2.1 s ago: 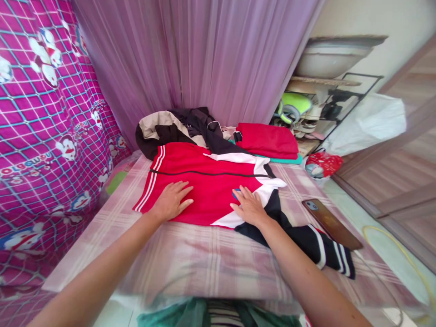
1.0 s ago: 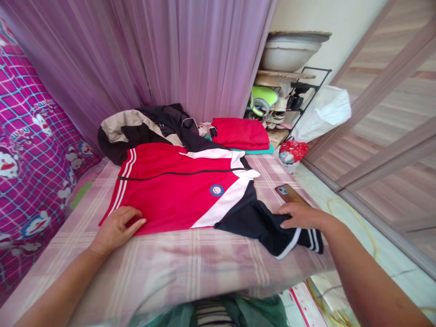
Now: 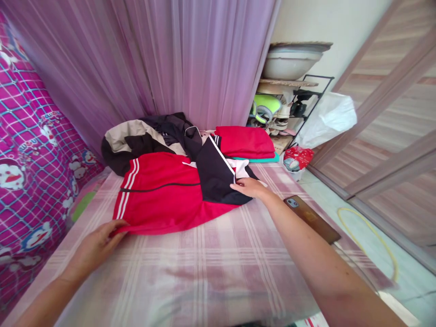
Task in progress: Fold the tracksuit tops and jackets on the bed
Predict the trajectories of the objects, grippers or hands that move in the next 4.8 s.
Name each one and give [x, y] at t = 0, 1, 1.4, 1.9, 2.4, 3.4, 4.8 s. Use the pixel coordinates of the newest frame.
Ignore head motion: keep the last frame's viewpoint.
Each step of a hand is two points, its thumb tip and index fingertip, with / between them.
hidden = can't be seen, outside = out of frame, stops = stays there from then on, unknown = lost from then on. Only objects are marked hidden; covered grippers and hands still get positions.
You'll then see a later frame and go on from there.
red, white and navy tracksuit top: [187, 193] [192, 186] [197, 181] [191, 196] [193, 194] [192, 195] [199, 197]
left hand: [128, 231]/[127, 225] [140, 222]/[139, 211] [124, 207]/[131, 200] [125, 228]/[131, 222] [138, 213]/[128, 222] [142, 212]/[131, 219] [207, 149]/[209, 151]
right hand: [233, 185]/[237, 189] [257, 194]/[256, 196] [273, 172]/[267, 170] [267, 197]/[262, 192] [246, 199]/[242, 199] [241, 203]/[237, 203] [244, 196]/[237, 195]

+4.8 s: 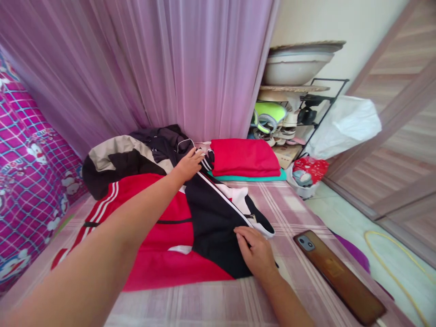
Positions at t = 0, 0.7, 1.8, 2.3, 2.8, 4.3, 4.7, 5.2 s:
red, white and navy tracksuit top: [184, 232] [179, 230] [172, 233] [170, 229] [171, 231] [174, 238] [171, 236] [175, 237]
left hand: [197, 168]/[200, 171] [108, 237]/[116, 236] [145, 242]/[139, 227] [142, 242]/[138, 226] [105, 257]/[109, 236] [154, 251]/[153, 232] [147, 253]/[150, 237] [141, 255]/[147, 243]
right hand: [240, 234]/[232, 231] [248, 246]/[236, 239] [146, 231]/[149, 212] [190, 240]/[196, 221] [236, 263]/[231, 244] [169, 248]/[169, 224] [193, 253]/[197, 230] [250, 243]/[244, 244]

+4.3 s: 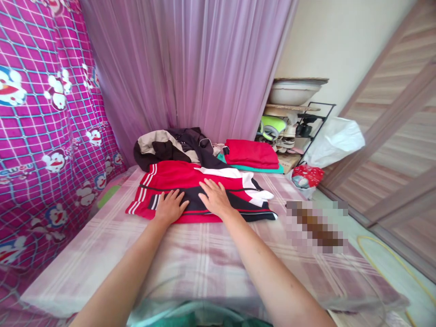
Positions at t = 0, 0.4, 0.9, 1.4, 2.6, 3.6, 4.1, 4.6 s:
left hand: [187, 201]/[184, 192] [183, 201]/[182, 195] [179, 201]/[180, 198] [180, 202]/[181, 200] [180, 202]/[182, 201] [179, 202]/[182, 201] [178, 202]/[181, 199] [166, 224]/[169, 207]
right hand: [200, 194]/[199, 183] [214, 203]/[215, 194] [253, 203]/[249, 206] [253, 207]/[248, 207] [254, 208]/[249, 208] [254, 208]/[249, 208] [254, 209]/[249, 208] [258, 219]/[250, 215]

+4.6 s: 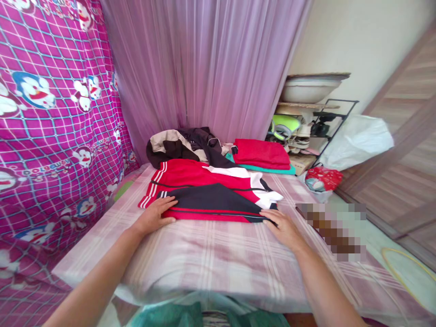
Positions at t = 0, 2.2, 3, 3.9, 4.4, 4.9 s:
red, white and navy tracksuit top: [208, 193] [210, 206] [215, 205] [209, 204] [206, 203] [207, 202]
right hand: [266, 220]/[258, 215] [236, 176]/[234, 180] [236, 179]/[232, 181] [231, 161]/[231, 160] [232, 163]/[235, 156] [247, 174]/[244, 173]

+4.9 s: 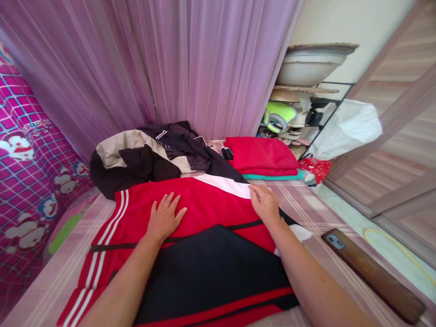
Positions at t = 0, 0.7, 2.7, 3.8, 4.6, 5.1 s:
red, white and navy tracksuit top: [199, 243] [200, 239] [207, 250] [207, 252] stops
left hand: [184, 208]/[179, 196] [183, 208]/[179, 196] [127, 220]/[139, 211] [132, 232]/[137, 218] stops
right hand: [249, 191]/[243, 188] [254, 186]/[253, 180] unknown

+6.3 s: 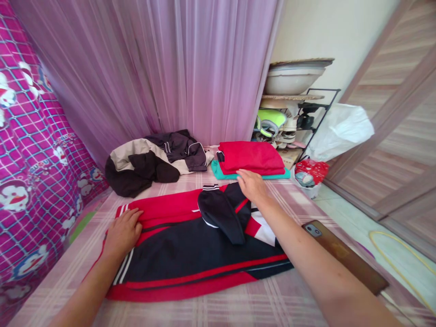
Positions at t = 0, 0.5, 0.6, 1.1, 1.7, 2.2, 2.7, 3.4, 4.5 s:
left hand: [138, 221]/[143, 211] [139, 221]/[142, 211] [139, 221]/[143, 210] [140, 220]/[143, 210] [172, 234]/[174, 222] [192, 282]/[193, 275] [137, 207]/[150, 200] [129, 207]/[136, 202] [200, 229]/[205, 219]
right hand: [240, 180]/[236, 175] [224, 201]/[233, 209] [225, 203]/[229, 207] [243, 267]/[239, 265] [243, 216]/[229, 209] [250, 212]/[232, 203] [248, 196]/[243, 196] [240, 185]/[237, 183] [240, 189]/[237, 187]

